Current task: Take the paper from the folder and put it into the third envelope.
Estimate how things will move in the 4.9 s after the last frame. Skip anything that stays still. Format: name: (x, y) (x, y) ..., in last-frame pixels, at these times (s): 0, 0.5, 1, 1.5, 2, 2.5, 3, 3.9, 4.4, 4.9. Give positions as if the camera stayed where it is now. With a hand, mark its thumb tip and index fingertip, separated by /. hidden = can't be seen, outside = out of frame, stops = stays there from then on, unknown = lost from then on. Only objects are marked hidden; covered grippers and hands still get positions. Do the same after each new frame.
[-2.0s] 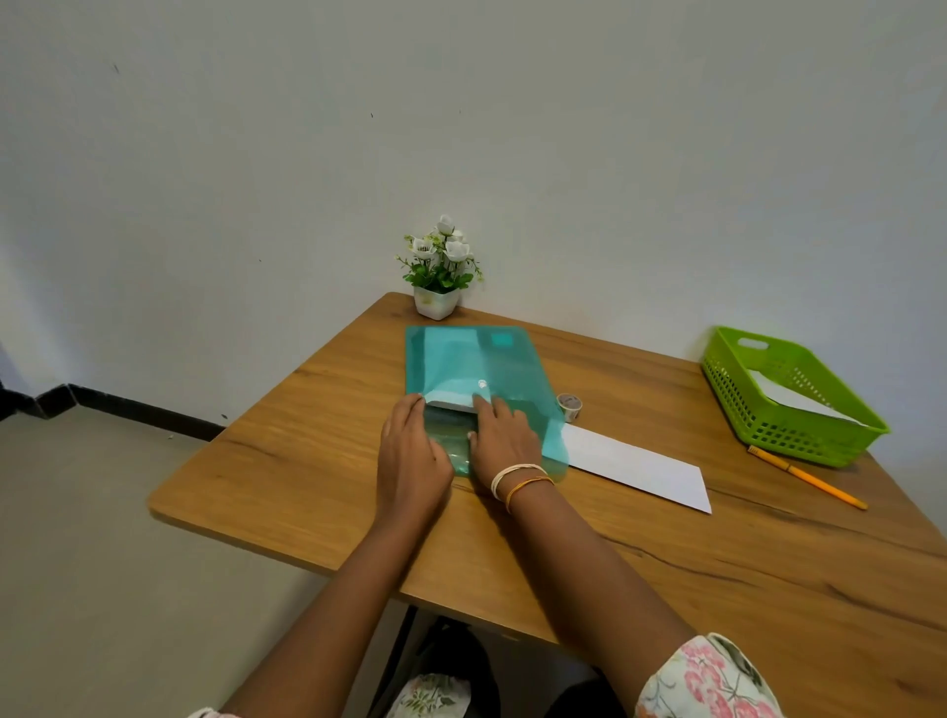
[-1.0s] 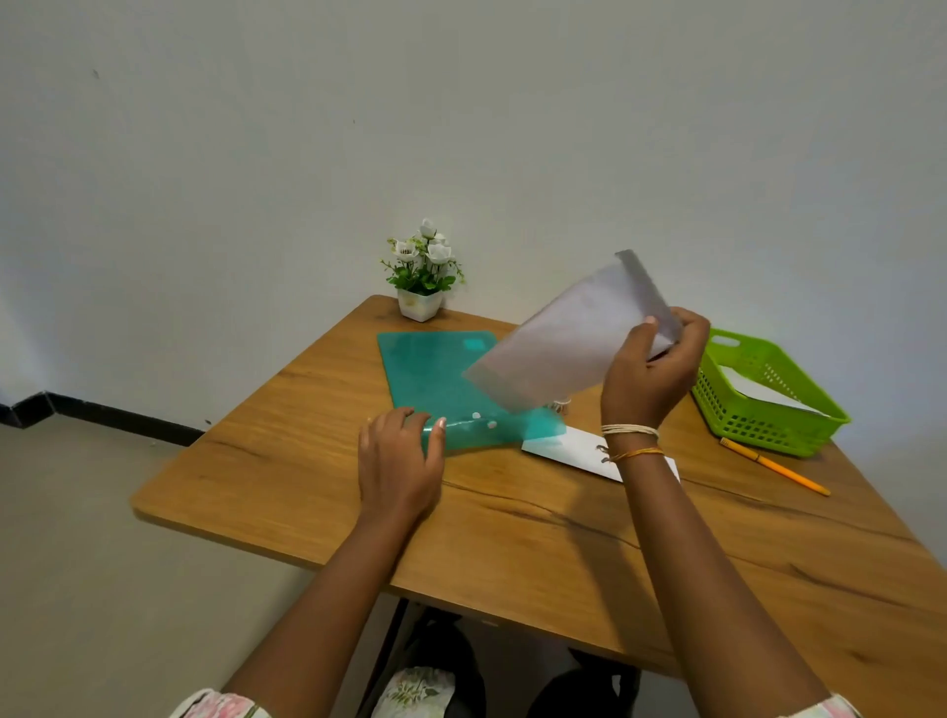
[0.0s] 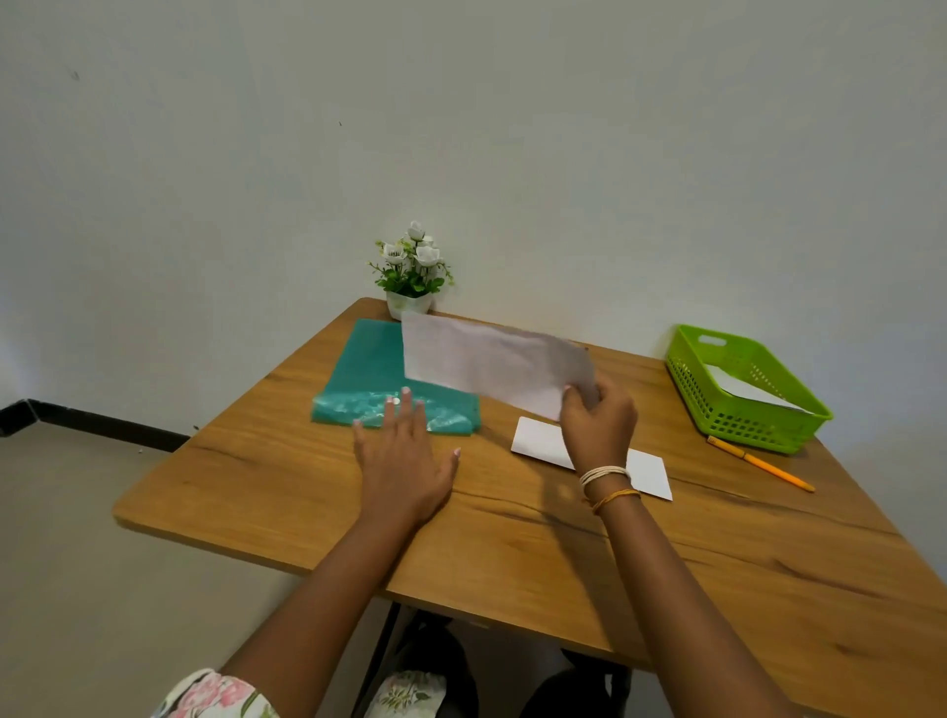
white envelope: (497, 364) (488, 408) (471, 391) (484, 410) (483, 417) (468, 413) (460, 415) (464, 399) stops
folded white paper: (589, 457) (589, 457) (589, 457) (589, 457) (589, 457) (589, 457) (594, 452) (618, 485) (583, 481) (574, 492)
left hand: (458, 444)/(421, 395) (447, 439)/(440, 441) (456, 393)/(504, 419) (457, 401)/(493, 419) (483, 419)/(501, 416) (477, 422)/(490, 415) (469, 408)/(485, 414) (469, 387)/(487, 397) (469, 382)/(497, 403) (461, 381)/(498, 401)
right hand: (574, 388)/(567, 388) (505, 465)/(484, 431) (506, 462)/(489, 429) (464, 477)/(477, 443) (498, 465)/(500, 446) (496, 463)/(502, 433) (562, 447)/(581, 421) (580, 467)/(585, 467) (548, 475)/(547, 488) (538, 481)/(540, 487)

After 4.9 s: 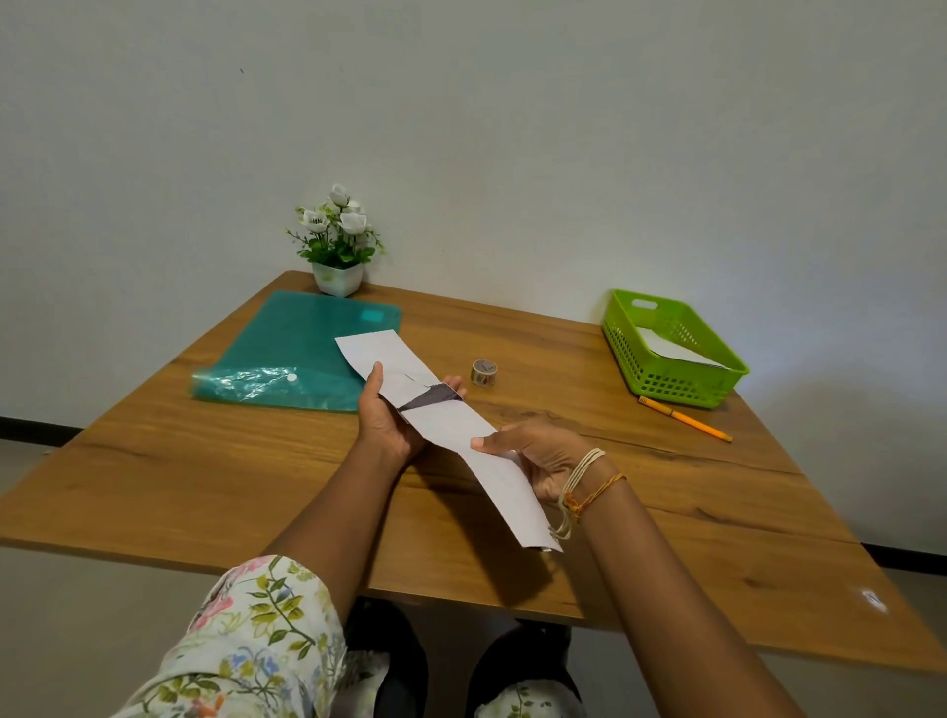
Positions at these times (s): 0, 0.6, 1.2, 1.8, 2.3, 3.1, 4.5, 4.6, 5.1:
white envelope: (395, 375) (409, 378) (410, 376) (402, 378) (421, 383) (461, 406) (488, 432) stops
folded white paper: (487, 466) (463, 467) (454, 436) (434, 422) hidden hidden hidden hidden hidden
left hand: (391, 356)/(433, 375) (394, 354)/(443, 373) (400, 358)/(447, 382) (391, 360)/(437, 378) (412, 360)/(455, 383) (456, 397)/(425, 381) (494, 441)/(500, 417) (496, 442)/(501, 418) (496, 441)/(506, 423)
right hand: (471, 454)/(474, 459) (439, 445)/(437, 427) (443, 436)/(444, 431) (444, 437)/(439, 416) (439, 411)/(467, 399) (540, 430)/(531, 427) (578, 426)/(572, 419) (581, 426)/(574, 417) (568, 424)/(588, 420)

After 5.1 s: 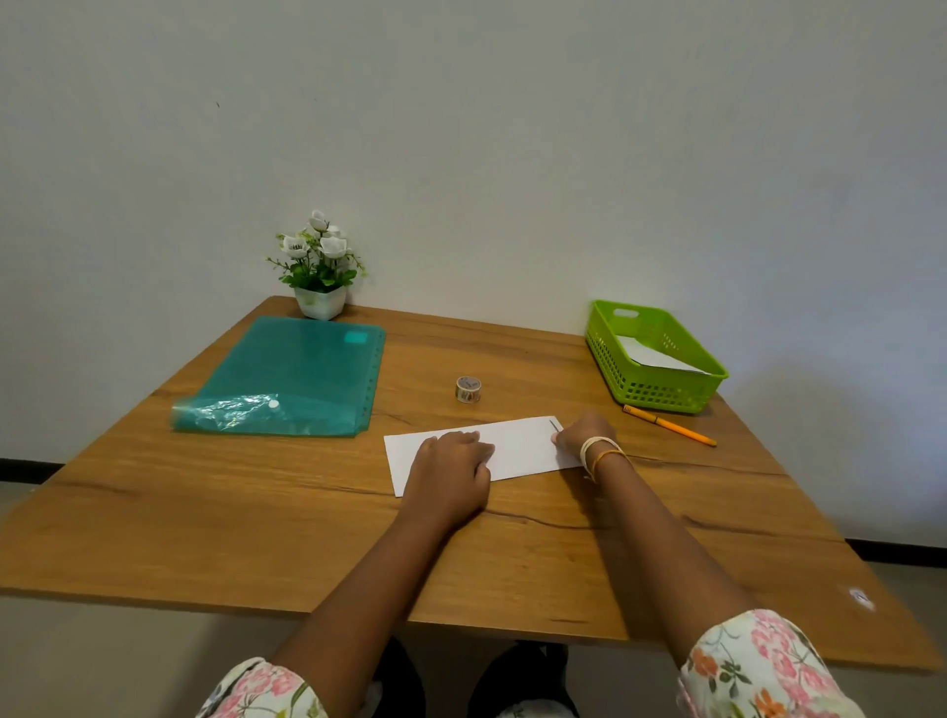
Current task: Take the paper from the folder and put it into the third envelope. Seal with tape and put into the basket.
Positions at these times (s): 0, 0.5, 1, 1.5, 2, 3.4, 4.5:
white envelope: (479, 452) (481, 453) (445, 446) (439, 439) (479, 352) (467, 436) (471, 445)
small tape roll: (468, 389) (468, 389) (468, 389) (468, 389) (468, 389) (467, 384) (462, 416)
left hand: (481, 458)/(491, 439) (478, 454)/(484, 443) (537, 472)/(532, 414) (484, 388)/(484, 380) (426, 333)/(427, 331) (451, 422)/(449, 416) (451, 422)/(456, 418)
right hand: (553, 436)/(573, 431) (546, 447)/(581, 440) (529, 438)/(537, 436) (529, 411)/(513, 406) (553, 396)/(522, 425) (482, 401)/(483, 380) (470, 420)/(471, 410)

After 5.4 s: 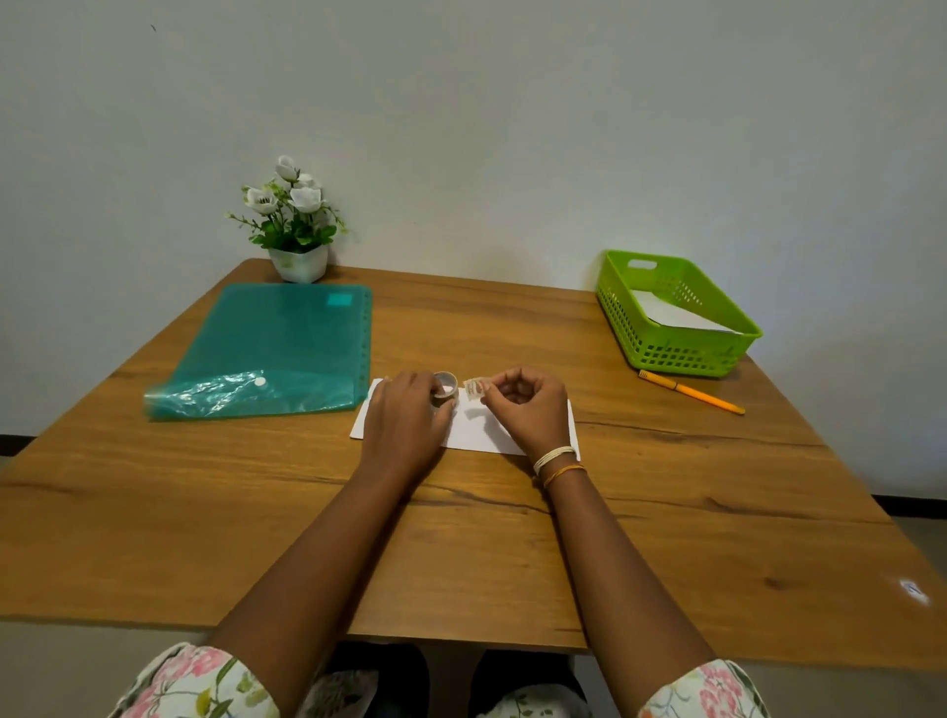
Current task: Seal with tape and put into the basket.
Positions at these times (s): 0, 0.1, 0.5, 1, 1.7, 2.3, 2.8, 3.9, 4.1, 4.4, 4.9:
white envelope: (468, 420) (468, 420) (468, 420) (462, 416) (462, 416) (462, 415) (462, 413) (514, 486) (515, 467) (536, 433) (594, 358)
small tape roll: (442, 386) (440, 374) (454, 368) stops
piece of patterned tape: (473, 388) (475, 384) (500, 379) (554, 395) (555, 402) (549, 402) hidden (525, 393) (524, 371) (483, 362) (564, 300)
left hand: (448, 396)/(439, 388) (448, 386)/(437, 375) (457, 373)/(453, 355) (535, 405)/(531, 386) (534, 412)/(553, 401) (530, 407)/(543, 394) (531, 409)/(542, 385) (541, 431)/(492, 401) (522, 393)/(498, 392) (504, 382)/(489, 392) (582, 402)/(579, 397)
right hand: (485, 387)/(490, 387) (486, 386)/(489, 382) (515, 377)/(506, 369) (564, 393)/(559, 385) (568, 397)/(561, 394) (560, 402)/(549, 395) (549, 427)/(560, 392) (573, 409)/(585, 395) (571, 411)/(590, 397) (572, 422)/(569, 413) (622, 365)/(621, 354)

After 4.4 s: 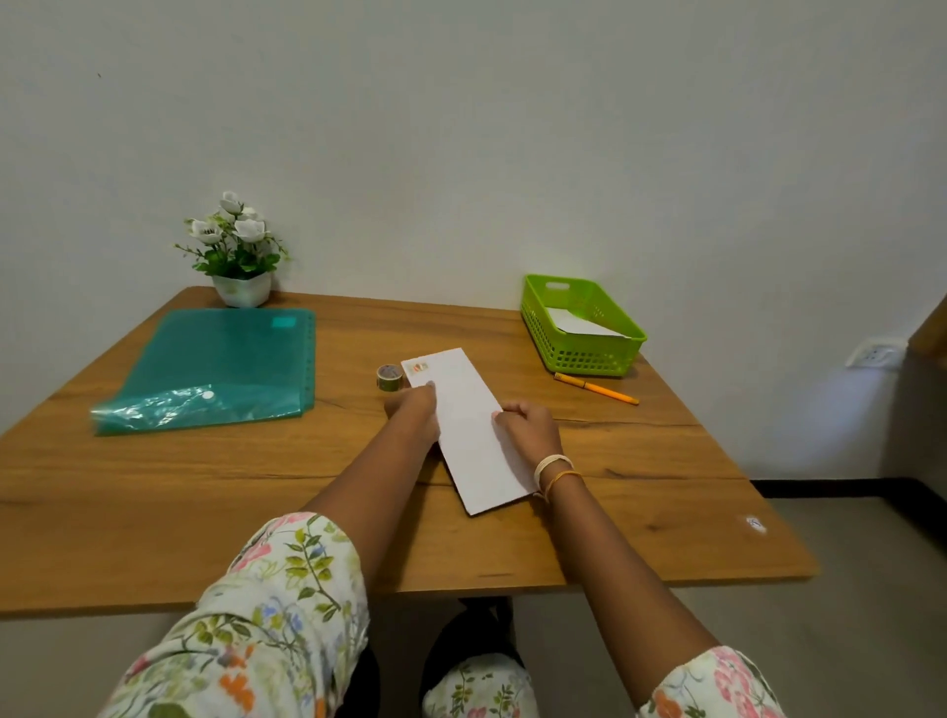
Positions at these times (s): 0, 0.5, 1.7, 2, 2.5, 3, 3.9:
white envelope: (468, 428) (512, 359) (577, 312) (579, 314) stops
small tape roll: (389, 378) (389, 378) (389, 378) (389, 378) (389, 378) (407, 378) (515, 382)
piece of patterned tape: (419, 367) (484, 311) hidden hidden hidden hidden hidden
orange pen: (596, 388) (596, 388) (596, 388) (596, 388) (596, 388) (574, 386) (552, 390)
left hand: (438, 385)/(425, 394) (501, 394)/(500, 391) (575, 317)/(575, 315) (577, 329)/(568, 312) (482, 364)/(489, 353) (411, 388)/(409, 366) (514, 393)/(516, 355)
right hand: (496, 414)/(494, 407) (533, 363)/(534, 356) (612, 324)/(612, 318) (601, 327)/(616, 329) (594, 396)/(602, 385) (582, 397)/(580, 390) (548, 395)/(559, 393)

